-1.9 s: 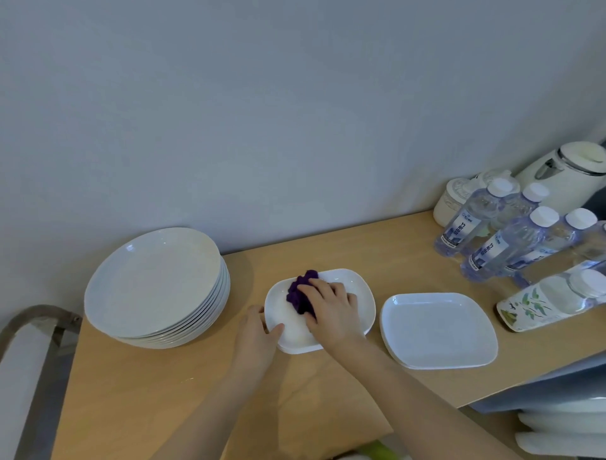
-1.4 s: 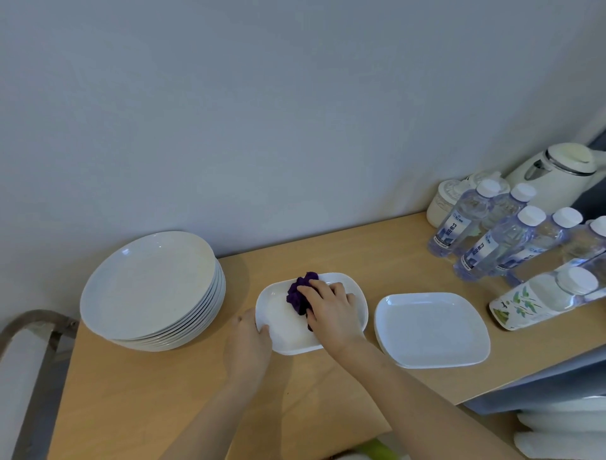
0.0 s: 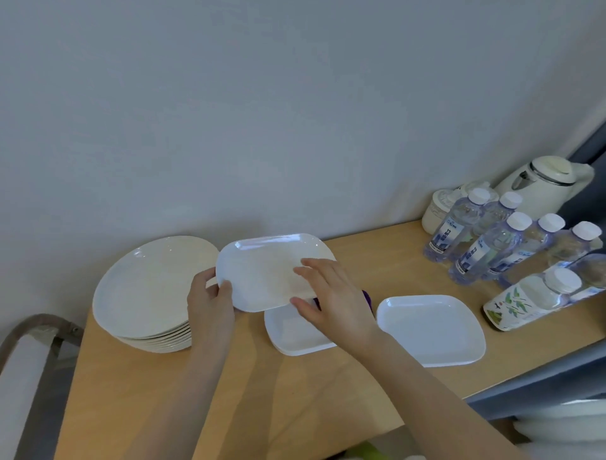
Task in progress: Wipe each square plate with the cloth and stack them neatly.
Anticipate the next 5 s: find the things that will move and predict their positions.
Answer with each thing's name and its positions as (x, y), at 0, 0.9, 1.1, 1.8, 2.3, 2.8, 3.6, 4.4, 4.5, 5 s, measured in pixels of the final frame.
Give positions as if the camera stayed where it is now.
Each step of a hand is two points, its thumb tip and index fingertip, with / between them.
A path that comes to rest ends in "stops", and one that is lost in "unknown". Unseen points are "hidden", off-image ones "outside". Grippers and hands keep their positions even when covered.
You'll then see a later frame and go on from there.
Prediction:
purple cloth: (365, 300) (365, 300) (365, 300) (365, 300) (365, 300) (365, 300) (333, 293) (273, 313) (276, 318) (292, 324)
white square plate: (276, 271) (404, 298) (419, 315) (432, 328) (427, 325) (431, 325) stops
white square plate: (301, 329) (301, 329) (301, 329) (301, 329) (301, 329) (301, 329) (312, 316) (320, 314) (320, 315) (327, 318)
left hand: (225, 283)/(222, 267) (388, 299)/(383, 281) (417, 353)/(416, 334) (422, 378)/(434, 358) (422, 388)/(421, 360) (421, 360)/(417, 352) (285, 332)/(261, 305) (260, 320)/(273, 315) (266, 322)/(271, 321) (278, 314)/(282, 322)
right hand: (295, 294)/(301, 270) (418, 343)/(415, 320) (438, 362)/(433, 340) (449, 382)/(446, 351) (434, 351)/(435, 326) (429, 331)/(428, 314) (327, 316)/(329, 287) (278, 317)/(272, 305) (283, 323)/(274, 309) (299, 339)/(285, 319)

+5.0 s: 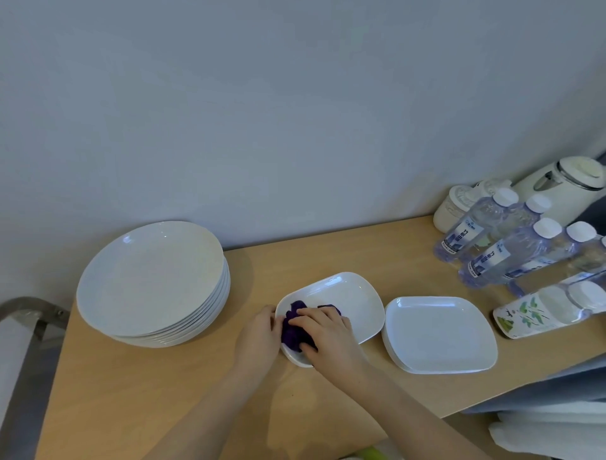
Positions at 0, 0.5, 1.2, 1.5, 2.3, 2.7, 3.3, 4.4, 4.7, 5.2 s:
purple cloth: (297, 328) (282, 328) (318, 290) (316, 290) (298, 332) (320, 305) (300, 313) (320, 296) (319, 298) (309, 303)
white square plate: (330, 316) (318, 317) (311, 319) (308, 319) (310, 317) (305, 319) (307, 319) (307, 317) (304, 314) (290, 314)
left hand: (280, 311)/(284, 320) (262, 310)/(270, 318) (250, 310)/(264, 304) (250, 311)/(263, 313) (257, 313)/(269, 317) (251, 314)/(257, 309) (249, 329)/(261, 323) (250, 323)/(252, 312) (248, 313)/(249, 302) (238, 302)/(242, 287)
right hand: (302, 340)/(287, 317) (284, 336)/(274, 317) (324, 292)/(322, 275) (322, 291)/(321, 277) (309, 337)/(294, 329) (323, 307)/(324, 293) (304, 317)/(303, 299) (322, 298)/(323, 283) (320, 299)/(323, 283) (314, 302)/(314, 286)

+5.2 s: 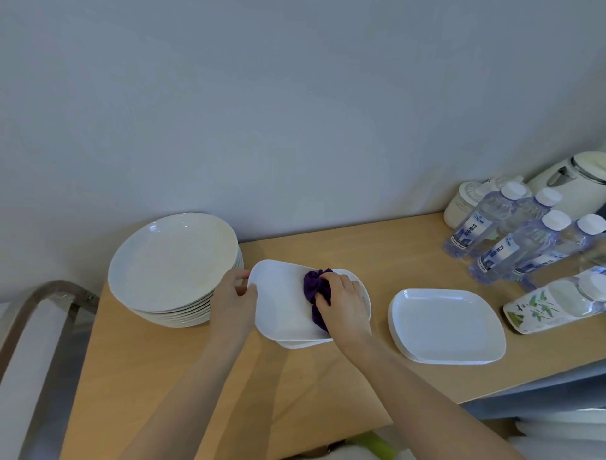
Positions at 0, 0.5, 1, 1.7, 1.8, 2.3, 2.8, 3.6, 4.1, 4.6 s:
purple cloth: (317, 291) (315, 298) (329, 315) (329, 315) (329, 315) (329, 315) (329, 315) (329, 315) (329, 315) (315, 296)
white square plate: (299, 301) (260, 297) (255, 274) (375, 303) (396, 311) (438, 333) (442, 329) (446, 324) stops
white square plate: (303, 344) (303, 344) (303, 344) (303, 344) (303, 344) (303, 344) (303, 344) (303, 344) (303, 344) (317, 309)
left hand: (250, 285)/(254, 272) (219, 276)/(219, 265) (199, 257)/(199, 243) (322, 282)/(329, 274) (342, 287)/(351, 281) (390, 305)/(391, 298) (387, 315)/(393, 319) (445, 362)/(437, 324) (401, 359)/(410, 337) (294, 327)/(270, 295)
right hand: (322, 290)/(323, 275) (321, 290)/(321, 282) (323, 275)/(322, 260) (369, 339)/(382, 303) (389, 347)/(401, 311) (436, 364)/(437, 337) (437, 377)/(445, 355) (449, 350)/(445, 330) (422, 312)/(418, 294) (310, 311)/(313, 284)

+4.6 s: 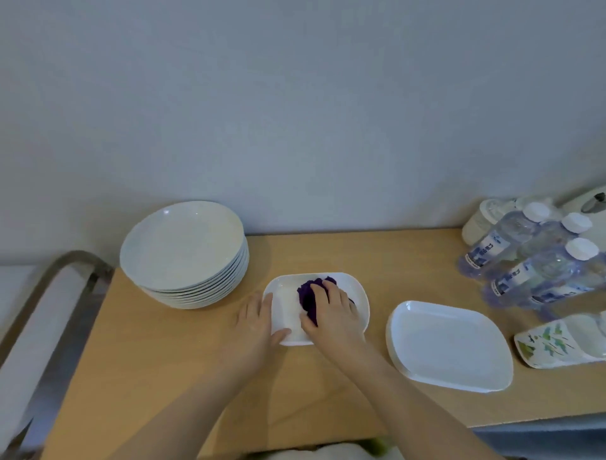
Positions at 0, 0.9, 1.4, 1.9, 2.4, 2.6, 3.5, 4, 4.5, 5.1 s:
purple cloth: (312, 296) (274, 309) (303, 286) (316, 285) (284, 318) (313, 316) (297, 302) (308, 300) (326, 290) (293, 297)
left hand: (287, 324)/(268, 290) (290, 342)/(265, 284) (288, 338)/(266, 284) (289, 337)/(266, 284) (293, 338)/(269, 282) (288, 338)/(269, 286) (291, 315)/(275, 291) (268, 314)/(270, 306) (261, 310)/(262, 309) (256, 312)/(259, 313)
right hand: (305, 310)/(312, 284) (272, 319)/(264, 296) (306, 287)/(305, 272) (320, 286)/(318, 280) (296, 323)/(282, 314) (328, 321)/(311, 312) (305, 312)/(299, 291) (314, 308)/(314, 284) (328, 296)/(336, 278) (297, 306)/(300, 284)

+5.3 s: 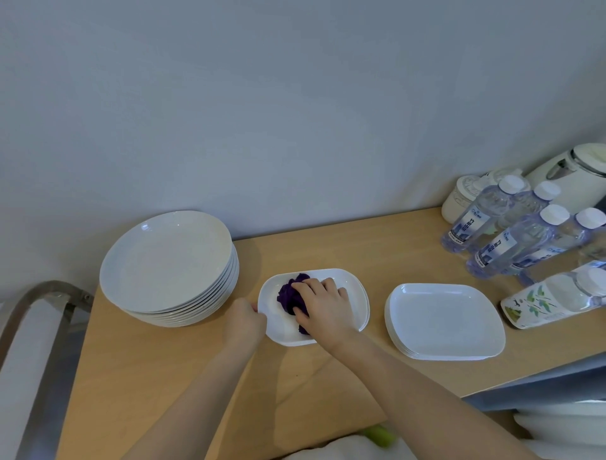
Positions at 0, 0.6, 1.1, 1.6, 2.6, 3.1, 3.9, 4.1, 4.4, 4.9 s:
purple cloth: (292, 298) (292, 289) (303, 271) (319, 294) (343, 310) stops
white square plate: (312, 306) (311, 299) (289, 291) (253, 282) (397, 296) (447, 323) (454, 324) (449, 321) stops
left hand: (254, 323)/(260, 319) (263, 295)/(265, 294) (237, 285)/(241, 286) (201, 272)/(204, 269) (343, 279)/(347, 277) (393, 304)/(393, 305) (427, 340)/(431, 313) (440, 353)/(439, 321) (438, 351)/(434, 318) (433, 347)/(435, 319)
right hand: (298, 304)/(295, 284) (298, 294)/(295, 273) (309, 274)/(306, 256) (322, 294)/(323, 275) (413, 346)/(406, 321) (464, 378)/(455, 349) (466, 378)/(462, 349) (458, 356)/(454, 328) (452, 342)/(453, 321) (451, 325)/(451, 309)

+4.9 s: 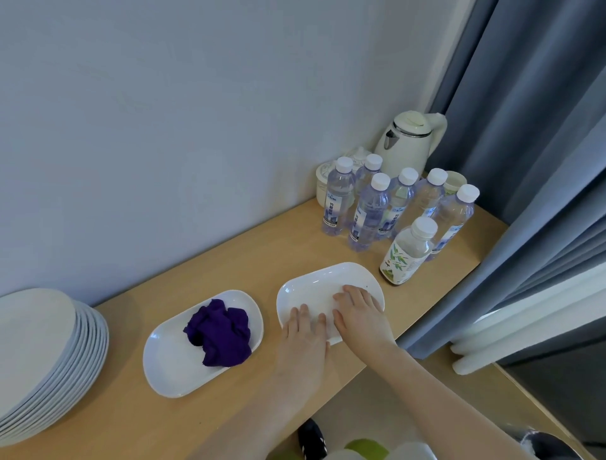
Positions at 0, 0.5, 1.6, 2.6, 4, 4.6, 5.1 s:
purple cloth: (220, 333) (220, 333) (200, 323) (210, 329) (210, 324) (198, 355) (198, 318)
white square plate: (194, 348) (194, 348) (205, 341) (207, 343) (204, 347) (205, 345) (198, 345)
left hand: (324, 334)/(322, 306) (325, 334)/(321, 309) (164, 372)/(157, 344) (153, 378)/(154, 349) (156, 375)/(153, 347) (162, 372)/(151, 346) (144, 390)/(153, 359)
right hand: (336, 307)/(336, 291) (332, 303)/(333, 287) (199, 344)/(188, 320) (219, 332)/(205, 315) (219, 330)/(211, 309) (214, 359)/(198, 351) (203, 324)/(197, 305)

